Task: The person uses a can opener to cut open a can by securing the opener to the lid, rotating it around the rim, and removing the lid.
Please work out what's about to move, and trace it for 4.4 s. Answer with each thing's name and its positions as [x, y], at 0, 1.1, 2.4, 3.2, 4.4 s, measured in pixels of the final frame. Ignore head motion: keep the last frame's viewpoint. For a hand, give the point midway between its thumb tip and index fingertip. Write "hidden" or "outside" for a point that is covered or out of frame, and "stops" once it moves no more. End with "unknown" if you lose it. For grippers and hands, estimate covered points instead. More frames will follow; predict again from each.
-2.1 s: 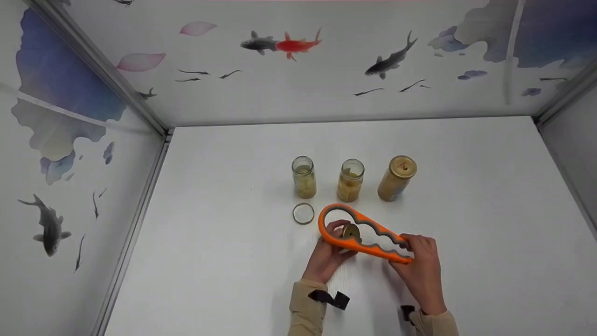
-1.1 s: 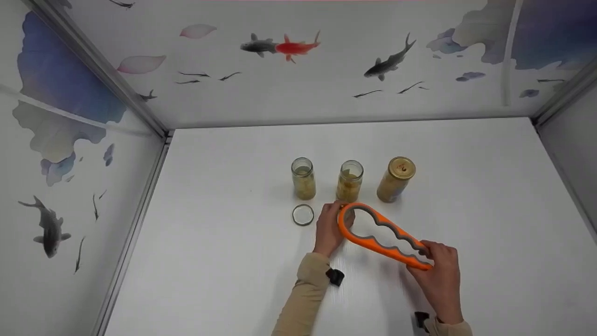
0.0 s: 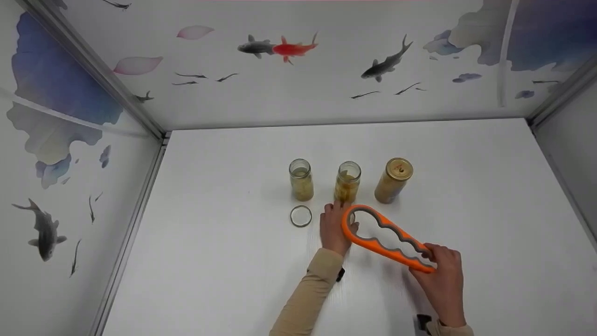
orange jar opener: [387, 239] [428, 237] [448, 246] [452, 245] [421, 221]
gold metal jar lid: [399, 169] [399, 169] [399, 173] [397, 188] [387, 211]
glass jar of yellow fruit: [391, 185] [391, 185] [392, 185] [390, 199] [379, 219]
left hand: [358, 215] [382, 200] [399, 188] [400, 201] [390, 222]
right hand: [421, 256] [460, 262] [479, 273] [483, 272] [457, 241]

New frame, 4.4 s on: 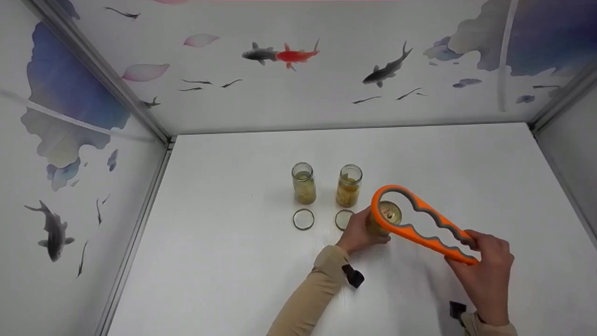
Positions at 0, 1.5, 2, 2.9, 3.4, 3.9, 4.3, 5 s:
orange jar opener: [423, 224] [371, 211] [367, 211] [374, 224] [380, 227] [399, 218] [409, 227] [420, 239]
gold metal jar lid: [388, 214] [372, 211] [368, 211] [379, 220] [386, 220] [404, 214] [414, 226] [424, 239]
glass jar of yellow fruit: [381, 222] [368, 227] [366, 227] [371, 230] [377, 230] [382, 223] [389, 220] [390, 204]
left hand: [392, 225] [378, 222] [374, 223] [387, 210] [394, 213] [399, 229] [401, 222] [400, 209]
right hand: [458, 244] [408, 220] [403, 220] [411, 206] [416, 202] [436, 206] [447, 222] [453, 240]

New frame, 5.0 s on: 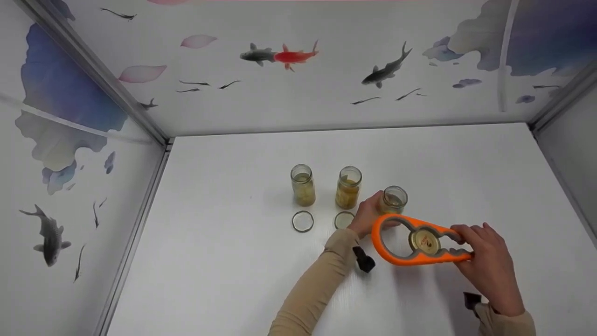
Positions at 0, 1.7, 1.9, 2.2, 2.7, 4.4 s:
orange jar opener: [421, 242] [402, 230] [401, 230] [397, 228] [390, 228] [405, 230]
gold metal jar lid: [424, 242] [406, 231] [404, 230] [400, 228] [393, 229] [390, 227]
glass jar of yellow fruit: [390, 206] [391, 185] stops
left hand: [400, 211] [406, 207] [407, 200] [393, 194] [398, 214] [405, 219]
right hand: [454, 243] [435, 236] [433, 236] [430, 233] [423, 234] [437, 242]

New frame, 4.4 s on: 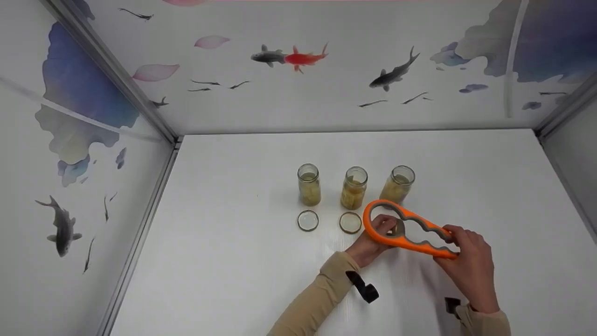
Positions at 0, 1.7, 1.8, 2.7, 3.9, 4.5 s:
orange jar opener: [409, 231] [386, 228] [382, 229] [376, 228] [358, 244] hidden
left hand: [410, 220] [403, 220] [385, 210] [392, 224] [312, 209] unknown
right hand: [441, 243] [420, 236] [416, 236] [409, 235] [394, 248] unknown

